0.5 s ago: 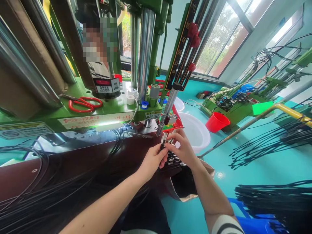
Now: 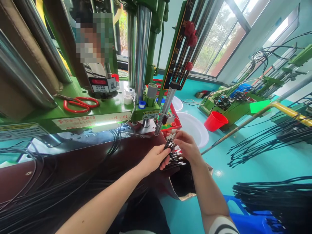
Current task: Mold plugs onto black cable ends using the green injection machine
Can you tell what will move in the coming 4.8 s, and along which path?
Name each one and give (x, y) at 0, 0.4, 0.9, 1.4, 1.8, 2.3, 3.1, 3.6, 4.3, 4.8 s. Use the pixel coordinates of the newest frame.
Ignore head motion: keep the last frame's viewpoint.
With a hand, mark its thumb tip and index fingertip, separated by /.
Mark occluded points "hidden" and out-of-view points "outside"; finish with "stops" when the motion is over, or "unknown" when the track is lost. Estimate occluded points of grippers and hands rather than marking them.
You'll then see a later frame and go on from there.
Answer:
black cable bundle with metal connectors: (168, 144) (161, 152) (127, 169) (126, 166) (140, 166) (138, 166) (134, 165) (129, 160) (131, 163) (123, 161)
metal connector holder bar: (138, 135) (138, 135) (133, 133) (138, 144) (143, 148) (145, 150) (143, 149) (144, 149) (138, 150) (138, 153)
left hand: (172, 148)/(171, 156) (167, 153)/(167, 160) (133, 166)/(135, 170) (134, 163)/(133, 167) (147, 168)/(148, 168) unknown
right hand: (174, 140)/(177, 141) (162, 144)/(153, 139) (144, 140)/(141, 134) (150, 152)/(146, 149) (153, 157)/(149, 152) (153, 161)/(150, 153) (153, 163)/(150, 155) (153, 162)/(151, 154) (150, 166)/(147, 156) (151, 165)/(147, 157)

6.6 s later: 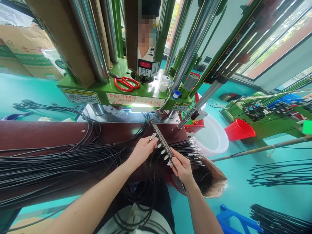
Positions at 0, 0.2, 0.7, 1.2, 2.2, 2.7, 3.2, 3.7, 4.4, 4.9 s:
black cable bundle with metal connectors: (155, 146) (155, 147) (154, 148) (172, 146) (157, 146) stops
metal connector holder bar: (163, 141) (162, 141) (161, 142) (182, 143) (163, 140) stops
black cable bundle with molded plugs: (146, 121) (146, 121) (146, 121) (146, 121) (146, 121) (143, 108) (145, 111) (146, 109) (144, 105) (144, 110)
metal connector holder bar: hidden hidden hidden (137, 96) (137, 96) hidden hidden hidden hidden (144, 99)
left hand: (157, 137)/(154, 145) (152, 133)/(148, 140) (153, 136)/(148, 144) (158, 118)/(159, 126) (140, 125)/(139, 120) (150, 111)/(150, 112) (150, 113)/(150, 112) (150, 111)/(150, 112) (149, 107)/(150, 106) (157, 114)/(161, 115)
right hand: (173, 157)/(169, 148) (174, 156)/(170, 148) (173, 158)/(168, 148) (190, 161)/(188, 152) (172, 150)/(170, 147) unknown

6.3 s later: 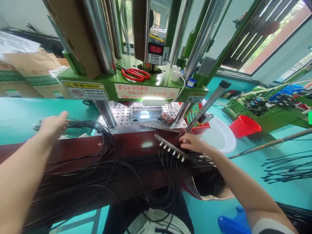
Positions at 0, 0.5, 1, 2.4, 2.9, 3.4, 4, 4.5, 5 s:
black cable bundle with metal connectors: (171, 155) (174, 145) (165, 128) (156, 120) (155, 122) (151, 124) (150, 124) (147, 124) (152, 122)
metal connector holder bar: (172, 146) (174, 136) (156, 116) hidden hidden hidden hidden hidden hidden
black cable bundle with molded plugs: (46, 130) (61, 126) (61, 126) hidden hidden hidden hidden hidden hidden
right hand: (182, 146)/(179, 142) (194, 137)/(188, 136) (176, 117)/(171, 117) unknown

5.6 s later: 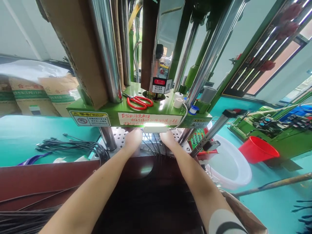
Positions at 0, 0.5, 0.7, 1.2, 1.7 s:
left hand: (140, 132)/(140, 132) (144, 134)/(144, 133) (146, 132)/(146, 132) (149, 133)/(150, 134) (150, 132)/(150, 131)
right hand: (161, 132)/(160, 135) (156, 134)/(155, 133) (157, 132)/(155, 132) (153, 130)/(152, 134) (154, 132)/(154, 132)

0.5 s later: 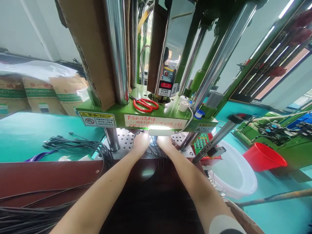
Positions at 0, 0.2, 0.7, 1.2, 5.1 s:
black cable bundle with metal connectors: (155, 148) (155, 148) (157, 150) (157, 148) (162, 158)
left hand: (147, 135)/(147, 134) (149, 134)/(149, 133) (152, 135)/(153, 136) (154, 134)/(153, 133) unknown
right hand: (159, 136)/(157, 135) (160, 134)/(158, 134) (156, 132)/(154, 136) (157, 135)/(157, 134) (203, 224)/(203, 217)

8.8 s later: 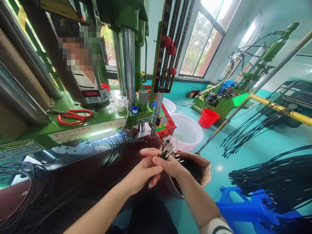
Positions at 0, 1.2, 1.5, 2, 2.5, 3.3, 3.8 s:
black cable bundle with metal connectors: (164, 155) (137, 157) (140, 159) (135, 156) (155, 164) (140, 156) (134, 154)
left hand: (163, 166)/(163, 167) (146, 162)/(146, 165) (148, 165)/(148, 167) (143, 162)/(146, 167) (159, 172)/(159, 180) (145, 155)/(147, 161) (141, 153)/(140, 158)
right hand: (155, 159)/(146, 154) (147, 160)/(148, 158) (149, 161)/(151, 159) (165, 177)/(169, 185) (177, 162)/(171, 151) (137, 145)/(130, 143) (144, 151)/(144, 151)

